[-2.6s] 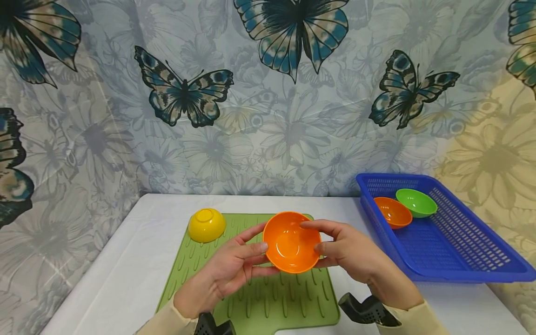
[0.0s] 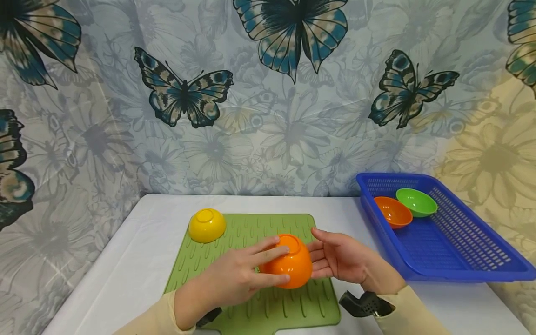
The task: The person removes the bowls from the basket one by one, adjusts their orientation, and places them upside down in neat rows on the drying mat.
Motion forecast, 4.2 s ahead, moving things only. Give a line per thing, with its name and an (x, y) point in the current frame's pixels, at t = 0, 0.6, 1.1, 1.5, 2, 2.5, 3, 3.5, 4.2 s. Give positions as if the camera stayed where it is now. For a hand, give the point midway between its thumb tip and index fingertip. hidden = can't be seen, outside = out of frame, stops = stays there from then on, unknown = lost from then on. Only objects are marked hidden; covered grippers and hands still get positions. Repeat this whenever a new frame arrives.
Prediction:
orange plastic bowl: (287, 262) (288, 263) (290, 254) (288, 256) (282, 254) (280, 252) (277, 238) (281, 228) (292, 226)
left hand: (285, 280) (285, 283) (278, 241) (272, 240) (275, 243) (274, 241) (273, 227) (278, 218) (289, 215)
right hand: (313, 243) (305, 254) (310, 248) (307, 249) (301, 242) (298, 241) (293, 227) (298, 218) (309, 216)

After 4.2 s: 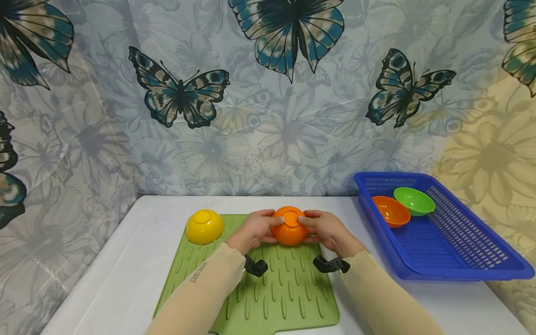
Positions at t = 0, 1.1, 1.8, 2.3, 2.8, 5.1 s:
left hand: (287, 215) (291, 219) (293, 224) stops
right hand: (307, 216) (310, 221) (311, 224) (322, 223) (347, 210) (408, 213)

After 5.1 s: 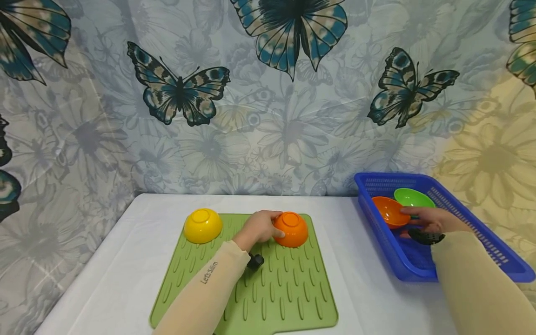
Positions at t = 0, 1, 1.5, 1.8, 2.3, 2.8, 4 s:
orange plastic bowl: (390, 212) (390, 211) (390, 209) (395, 208) (405, 205) (415, 201) (332, 224)

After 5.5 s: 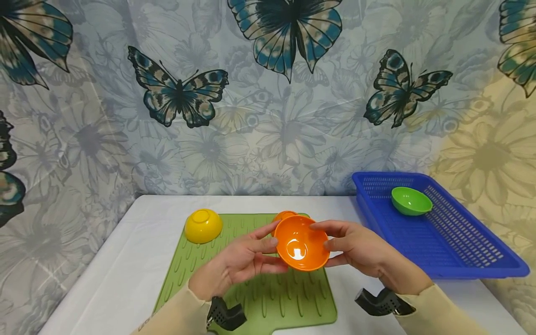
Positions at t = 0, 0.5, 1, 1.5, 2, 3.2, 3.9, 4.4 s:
orange plastic bowl: (301, 243) (289, 239) (282, 238) (284, 236) (287, 256) (293, 260) (286, 260) (275, 262)
left hand: (288, 232) (278, 231) (274, 234) (282, 250) (282, 274) (282, 248) (277, 251) (269, 253)
right hand: (321, 238) (335, 217) (327, 225) (325, 226) (320, 241) (312, 254) (305, 248) (293, 252)

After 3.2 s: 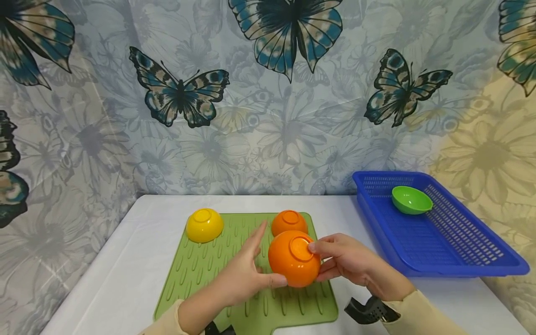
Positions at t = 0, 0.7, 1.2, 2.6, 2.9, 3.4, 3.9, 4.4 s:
orange plastic bowl: (294, 259) (287, 259) (276, 260) (207, 274) (199, 279) (195, 280) stops
left hand: (283, 247) (278, 250) (270, 252) (201, 265) (192, 269) (187, 270) (189, 268) (190, 266)
right hand: (313, 253) (306, 247) (294, 250) (225, 266) (217, 270) (214, 270) (216, 275) (227, 271)

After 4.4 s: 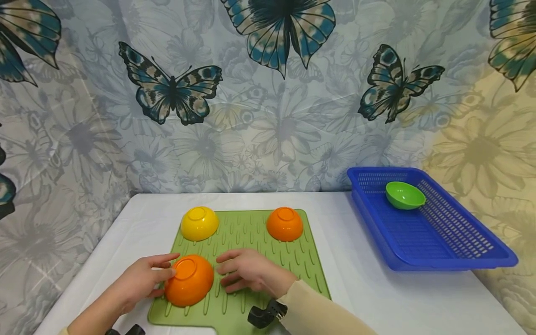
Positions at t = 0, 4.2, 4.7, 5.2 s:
green plastic bowl: (405, 195) hidden hidden (408, 185)
left hand: (185, 264) (195, 273) stops

